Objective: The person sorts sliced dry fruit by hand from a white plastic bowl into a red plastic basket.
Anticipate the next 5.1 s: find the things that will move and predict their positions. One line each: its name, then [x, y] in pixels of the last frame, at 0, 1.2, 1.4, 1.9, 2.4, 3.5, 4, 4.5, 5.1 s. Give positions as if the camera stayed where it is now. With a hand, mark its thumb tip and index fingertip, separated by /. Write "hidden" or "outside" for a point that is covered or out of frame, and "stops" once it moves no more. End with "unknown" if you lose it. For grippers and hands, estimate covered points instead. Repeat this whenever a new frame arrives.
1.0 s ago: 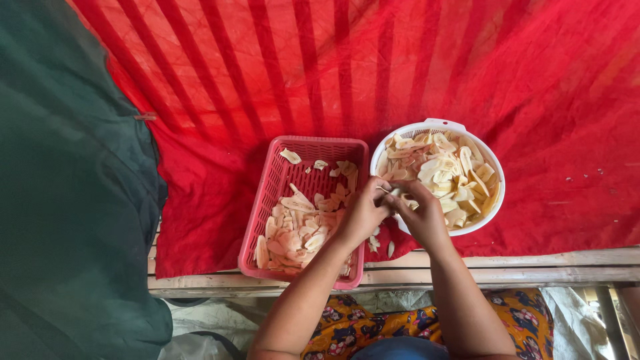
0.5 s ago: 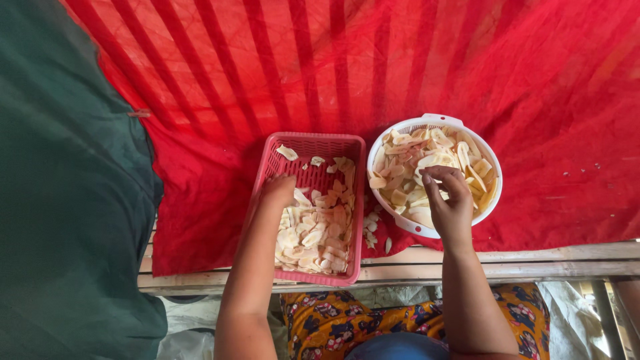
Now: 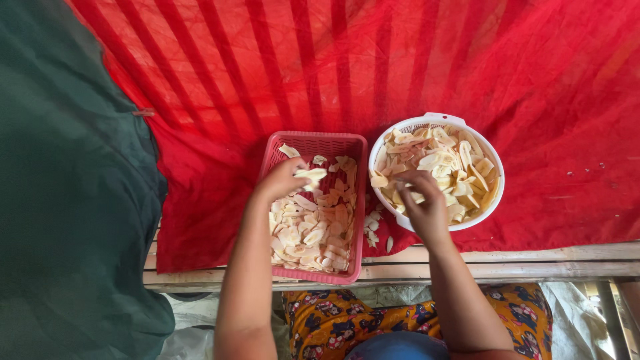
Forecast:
small stack of pale fruit slices: [311, 177] [345, 181] [347, 177] [361, 190] [366, 198] hidden hidden hidden hidden
clump of pale fruit slices: hidden hidden hidden hidden hidden hidden [288, 182] [354, 180] [359, 183]
thin tan fruit slice: hidden [356, 191] [399, 177] hidden hidden hidden hidden hidden hidden
left hand: [311, 184]/[309, 177] [334, 176]/[345, 171] [339, 183]/[349, 167] [360, 195]/[365, 189] [363, 196]/[364, 194] [283, 211]/[286, 196] [289, 195]/[290, 185] [344, 180]/[353, 171] [346, 182]/[356, 170]
right hand: [398, 184]/[397, 178] [382, 192]/[377, 181] [417, 178]/[414, 161] [371, 198]/[368, 184] [382, 192]/[382, 178] [434, 177]/[431, 170] [394, 186]/[391, 181] [363, 193]/[367, 174] [372, 184]/[371, 177]

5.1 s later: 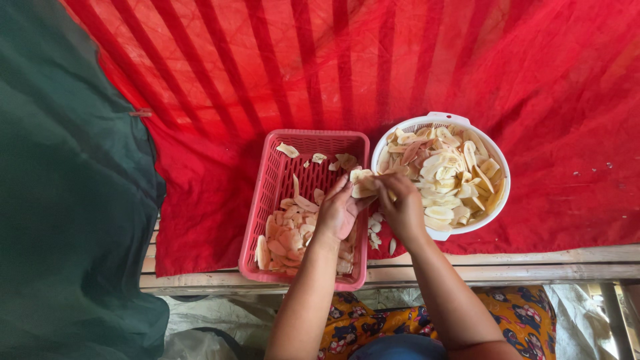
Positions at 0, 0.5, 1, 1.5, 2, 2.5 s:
left hand: [349, 183]/[359, 170] [345, 185]/[353, 166] [345, 184]/[355, 167] [364, 186]/[361, 168] [359, 183]/[356, 171] [348, 179]/[362, 170]
right hand: [376, 184]/[375, 177] [367, 198]/[364, 184] [388, 176]/[386, 169] [376, 182]/[375, 177] [390, 173]/[390, 160] [384, 189]/[384, 173]

